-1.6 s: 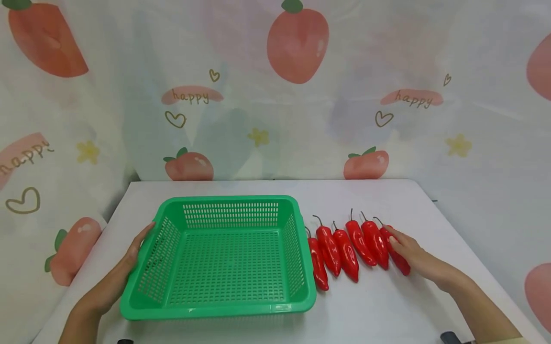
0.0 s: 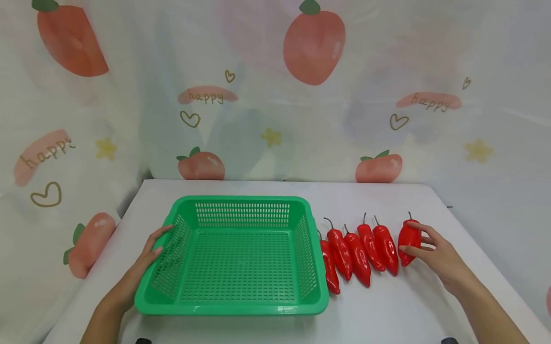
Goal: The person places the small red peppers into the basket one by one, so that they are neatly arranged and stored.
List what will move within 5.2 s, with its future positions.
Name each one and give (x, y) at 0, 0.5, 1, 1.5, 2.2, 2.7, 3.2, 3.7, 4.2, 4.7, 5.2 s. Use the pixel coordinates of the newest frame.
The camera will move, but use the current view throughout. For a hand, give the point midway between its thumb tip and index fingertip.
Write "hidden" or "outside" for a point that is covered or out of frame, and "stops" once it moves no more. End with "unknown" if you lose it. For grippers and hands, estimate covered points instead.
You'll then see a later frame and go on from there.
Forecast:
small red pepper: (409, 242) (403, 230) (383, 218) (357, 215) (313, 227) (279, 239) (248, 239) (213, 247) (197, 253) (198, 257) (198, 260)
right hand: (415, 234) (408, 223) (388, 213) (364, 211) (319, 220) (285, 229) (252, 227) (217, 236) (203, 241) (206, 247) (205, 252)

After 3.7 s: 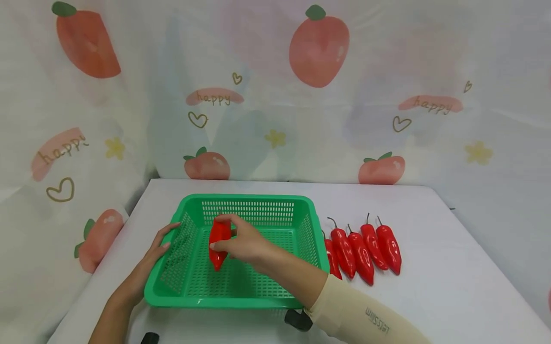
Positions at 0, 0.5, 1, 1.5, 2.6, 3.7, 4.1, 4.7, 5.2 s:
small red pepper: (220, 243) (204, 249) (205, 252) (204, 257) (197, 259) stops
right hand: (224, 232) (209, 238) (212, 244) (211, 249) (210, 251) (226, 234) (266, 228) (304, 229) (346, 227)

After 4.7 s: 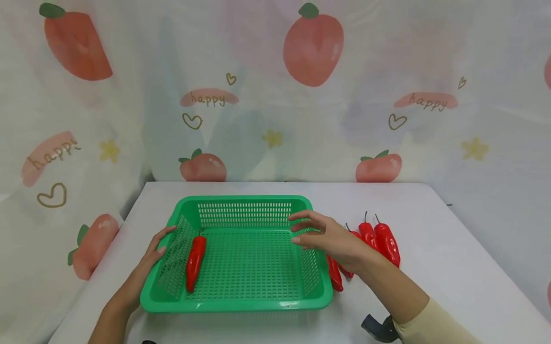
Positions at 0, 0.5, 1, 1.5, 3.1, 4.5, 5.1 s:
small red pepper: (387, 245) (387, 245) (387, 245) (387, 245) (389, 243) (393, 236) (387, 231)
right hand: (301, 229) (344, 226) (393, 222) (402, 223) (393, 234) (399, 221) (393, 214)

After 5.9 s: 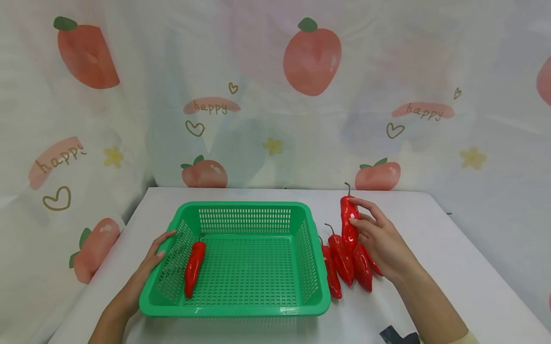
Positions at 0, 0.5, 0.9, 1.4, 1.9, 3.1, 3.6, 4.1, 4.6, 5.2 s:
small red pepper: (350, 224) (321, 224) (303, 226) (278, 226) (245, 231) (216, 256) (215, 264) (215, 268) (220, 272) (212, 268)
right hand: (359, 208) (331, 207) (313, 209) (287, 210) (254, 214) (223, 241) (225, 248) (224, 252) (228, 258) (229, 254)

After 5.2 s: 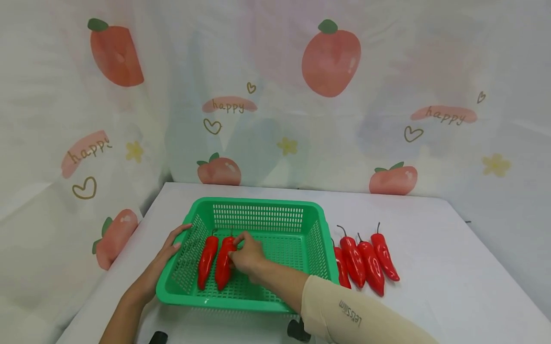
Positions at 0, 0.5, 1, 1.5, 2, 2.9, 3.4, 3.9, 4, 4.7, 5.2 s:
right hand: (241, 250) (238, 239) (245, 223) (270, 231) (313, 230) (371, 232) (392, 240) (388, 242) (387, 242) (382, 243) (390, 239)

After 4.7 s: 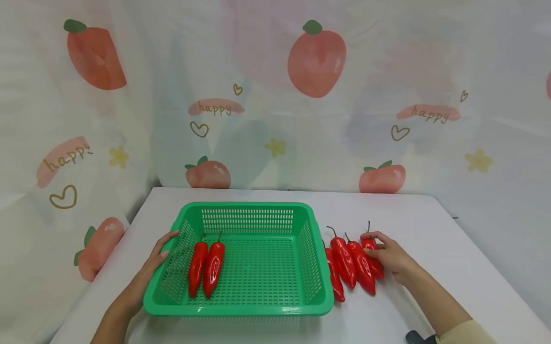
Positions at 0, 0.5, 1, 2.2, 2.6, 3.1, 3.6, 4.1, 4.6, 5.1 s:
small red pepper: (373, 257) (376, 251) (378, 244) (348, 236) (328, 235) (294, 242) (265, 246) (244, 249) (236, 257) (236, 262)
right hand: (373, 242) (380, 238) (385, 228) (354, 218) (334, 215) (303, 221) (274, 224) (254, 231) (245, 241) (245, 247)

